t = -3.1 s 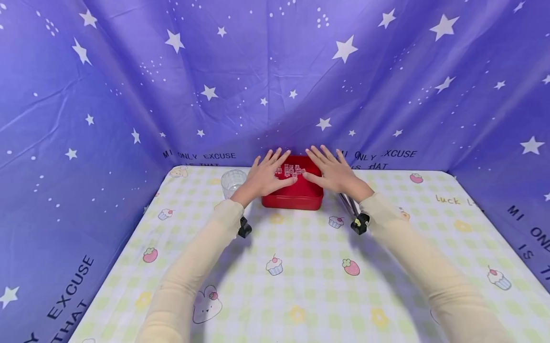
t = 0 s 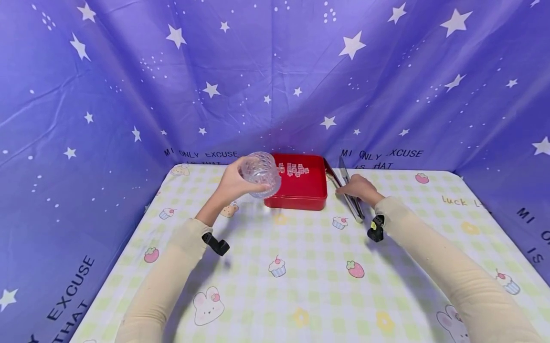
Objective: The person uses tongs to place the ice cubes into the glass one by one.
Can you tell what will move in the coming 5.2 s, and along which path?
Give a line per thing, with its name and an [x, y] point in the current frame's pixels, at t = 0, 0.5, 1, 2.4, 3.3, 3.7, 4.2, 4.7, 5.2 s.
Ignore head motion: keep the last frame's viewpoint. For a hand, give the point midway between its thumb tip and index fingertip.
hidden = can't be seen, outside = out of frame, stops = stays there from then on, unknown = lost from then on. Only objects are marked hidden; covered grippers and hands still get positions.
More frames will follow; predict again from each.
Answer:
clear textured glass: [261, 175] [298, 206] [305, 223] stops
metal tongs: [348, 192] [348, 191] [351, 186] [362, 141] [316, 145] [303, 150] [298, 155] [299, 158] [298, 160]
left hand: [269, 173] [309, 206] [316, 222] [316, 227] stops
right hand: [351, 192] [352, 191] [357, 188] [373, 142] [327, 152] [316, 159] [313, 164] [314, 166] [312, 169]

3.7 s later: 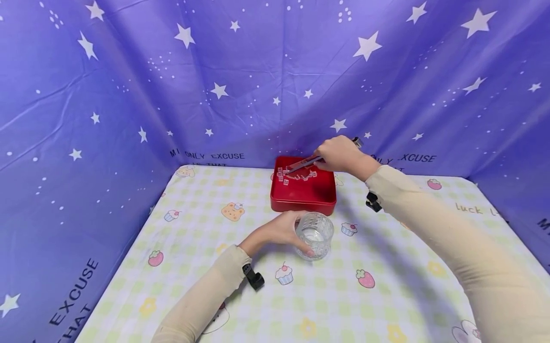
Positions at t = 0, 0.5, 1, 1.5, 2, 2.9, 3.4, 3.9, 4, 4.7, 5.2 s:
metal tongs: [320, 157] [314, 163] [315, 165] [313, 167] [312, 168] [310, 168] [308, 168] [314, 167] [317, 165] [341, 154] [354, 158]
right hand: [326, 163] [323, 168] [323, 170] [321, 172] [320, 173] [319, 171] [318, 172] [322, 172] [324, 169] [346, 156] [362, 160]

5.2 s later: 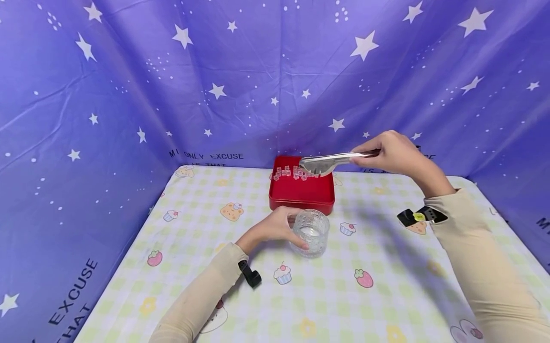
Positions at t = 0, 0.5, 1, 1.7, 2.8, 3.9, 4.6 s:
metal tongs: [352, 157] [353, 175] [348, 190] [337, 196] [331, 202] [339, 187] [331, 152]
right hand: [359, 160] [358, 178] [352, 198] [345, 205] [341, 209] [344, 195] [331, 153]

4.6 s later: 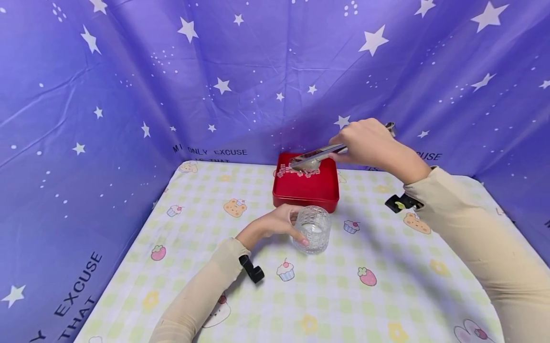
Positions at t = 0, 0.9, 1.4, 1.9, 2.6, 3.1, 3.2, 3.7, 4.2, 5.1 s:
metal tongs: [337, 150] [314, 149] [309, 154] [307, 156] [306, 159] [305, 161] [305, 161] [306, 161] [309, 161] [333, 146]
right hand: [338, 151] [324, 152] [318, 156] [315, 159] [314, 161] [315, 163] [313, 163] [315, 163] [317, 166] [337, 147]

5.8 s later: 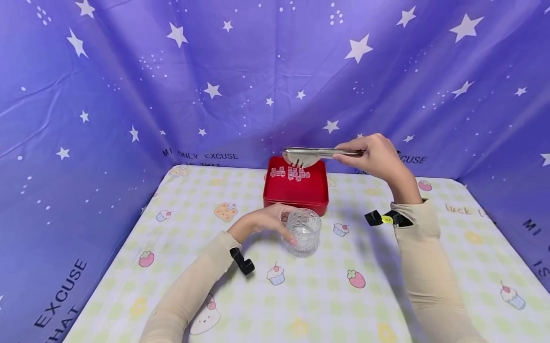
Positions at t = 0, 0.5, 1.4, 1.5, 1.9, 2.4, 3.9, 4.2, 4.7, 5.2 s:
metal tongs: [334, 153] [346, 165] [349, 181] [348, 183] [346, 188] [341, 194] [342, 153] [348, 142] [328, 147] [318, 156]
right hand: [343, 154] [356, 167] [357, 184] [357, 185] [355, 191] [349, 198] [349, 156] [351, 137] [331, 143] [322, 154]

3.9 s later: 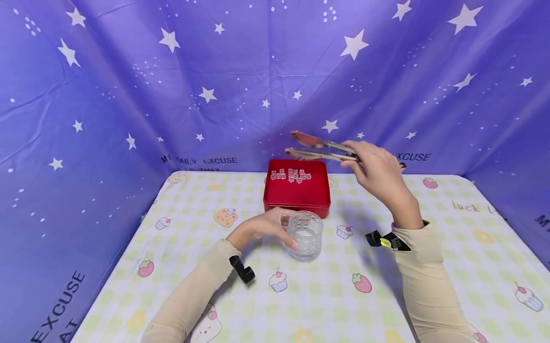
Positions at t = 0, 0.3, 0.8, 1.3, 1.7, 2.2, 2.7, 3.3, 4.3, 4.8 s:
metal tongs: [340, 152] [346, 141] [327, 147] [317, 157] [315, 161] [313, 162] [313, 167] [315, 167] [314, 166] [328, 149]
right hand: [348, 155] [349, 136] [329, 143] [322, 155] [318, 159] [317, 160] [317, 165] [319, 167] [321, 163] [331, 146]

